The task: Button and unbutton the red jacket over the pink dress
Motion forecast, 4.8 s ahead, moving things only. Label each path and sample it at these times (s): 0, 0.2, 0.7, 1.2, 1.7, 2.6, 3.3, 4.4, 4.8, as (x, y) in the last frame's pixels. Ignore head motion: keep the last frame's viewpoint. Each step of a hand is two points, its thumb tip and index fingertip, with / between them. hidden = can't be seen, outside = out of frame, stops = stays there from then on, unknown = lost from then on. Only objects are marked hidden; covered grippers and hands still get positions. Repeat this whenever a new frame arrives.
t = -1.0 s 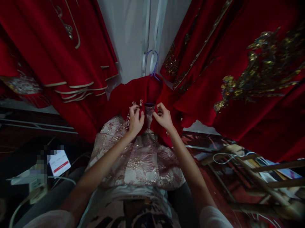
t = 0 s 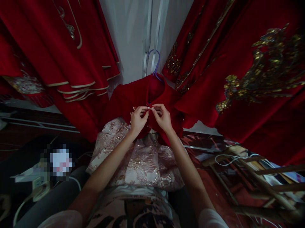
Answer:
left hand: (148, 112)/(149, 109) (147, 112)/(148, 109) (148, 112)/(148, 109) (149, 112)/(150, 110) (151, 110)/(153, 110) (140, 114)/(138, 113) (138, 114)/(135, 111) (137, 113)/(136, 110) (139, 123)/(140, 123)
right hand: (153, 110)/(153, 107) (154, 109)/(154, 106) (153, 109)/(152, 107) (152, 109)/(152, 104) (152, 112)/(153, 101) (156, 128)/(156, 125) (143, 113)/(144, 111) (140, 112)/(139, 111) (149, 124)/(148, 122)

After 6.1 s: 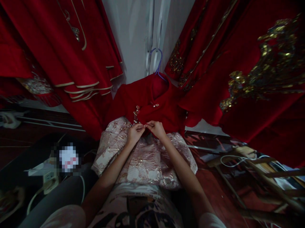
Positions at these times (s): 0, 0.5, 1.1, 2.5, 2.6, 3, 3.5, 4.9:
left hand: (144, 128)/(144, 126) (143, 128)/(144, 126) (141, 128)/(143, 126) (139, 113)/(140, 112) (138, 113)/(139, 113) (138, 113)/(139, 113) (153, 107)/(154, 104) (155, 106)/(152, 107)
right hand: (146, 126)/(146, 125) (146, 125)/(145, 124) (155, 117)/(153, 116) (155, 134)/(154, 131) (155, 134)/(154, 131) (153, 134)/(152, 131) (158, 141)/(156, 138) (156, 97)/(156, 94)

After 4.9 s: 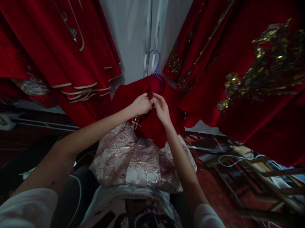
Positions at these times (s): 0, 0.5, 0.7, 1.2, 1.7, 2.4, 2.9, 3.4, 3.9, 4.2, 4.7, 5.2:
red jacket with pearl buttons: (150, 108) (148, 94) (149, 93) (150, 93) (149, 99) (120, 113) stops
pink brocade dress: (142, 158) (142, 158) (142, 158) (142, 158) (143, 150) (143, 148) (144, 153) (145, 150) stops
right hand: (154, 99)/(154, 95) (168, 94)/(172, 96) (175, 90)/(177, 91) (179, 91)/(179, 95) (181, 90)/(180, 102) (190, 95)/(189, 95) (174, 113)/(173, 113) (186, 97)/(183, 97) (195, 103)/(196, 97) (194, 99)/(192, 97) (195, 96)/(194, 97) (182, 88)/(181, 88)

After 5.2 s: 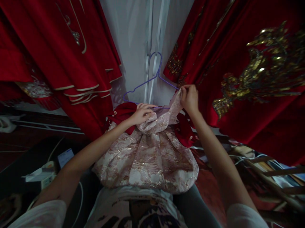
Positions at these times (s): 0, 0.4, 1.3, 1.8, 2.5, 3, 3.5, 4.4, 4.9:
red jacket with pearl buttons: (124, 114) (124, 114) (124, 114) (123, 120) (123, 114) (141, 101) (144, 102) (152, 101) (152, 100)
left hand: (153, 114)/(154, 115) (125, 95)/(128, 98) (137, 83)/(138, 88) (123, 113)/(121, 104) (120, 88)/(120, 90) (140, 88)/(139, 87) (138, 89)/(139, 90) (141, 91)/(141, 90) (142, 92)/(142, 90)
right hand: (184, 88)/(183, 89) (181, 89)/(180, 88) (179, 90)/(179, 89) (178, 90)/(178, 90) (180, 89)/(179, 89) (174, 85)/(174, 97) unknown

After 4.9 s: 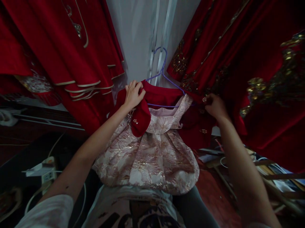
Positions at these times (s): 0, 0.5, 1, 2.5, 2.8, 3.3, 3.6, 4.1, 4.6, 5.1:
red jacket with pearl buttons: (155, 99) (153, 101) (151, 104) stops
left hand: (145, 90)/(144, 88) (146, 92)/(145, 91) (153, 100)/(151, 102) (154, 105)/(153, 101) (154, 106)/(154, 101) (153, 106)/(154, 100) (144, 104)/(146, 101) (137, 112)/(134, 110) (138, 111)/(136, 110) (137, 110)/(136, 110)
right hand: (206, 106)/(204, 100) (162, 107)/(161, 103) (157, 111)/(157, 104) (157, 104)/(157, 99) (156, 104)/(157, 99) (155, 109)/(158, 97) (153, 126)/(155, 109) (168, 115)/(170, 112) (153, 124)/(151, 117) (140, 111)/(138, 108)

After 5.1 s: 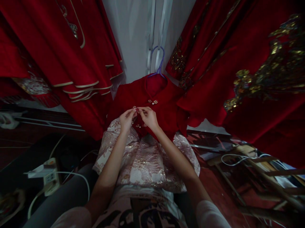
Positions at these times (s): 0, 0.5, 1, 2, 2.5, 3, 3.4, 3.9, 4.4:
left hand: (136, 109)/(135, 109) (137, 112)/(137, 109) (137, 113)/(136, 110) (140, 127)/(141, 125) (139, 131)/(139, 127) (139, 131)/(140, 128) (136, 130)/(138, 127) (140, 130)/(140, 129) (140, 130)/(139, 128)
right hand: (139, 111)/(137, 108) (140, 111)/(136, 108) (139, 112)/(138, 107) (146, 129)/(147, 126) (142, 129)/(144, 128) (143, 128)/(143, 127) (143, 128)/(143, 126) (147, 128)/(146, 126) (143, 130)/(143, 127)

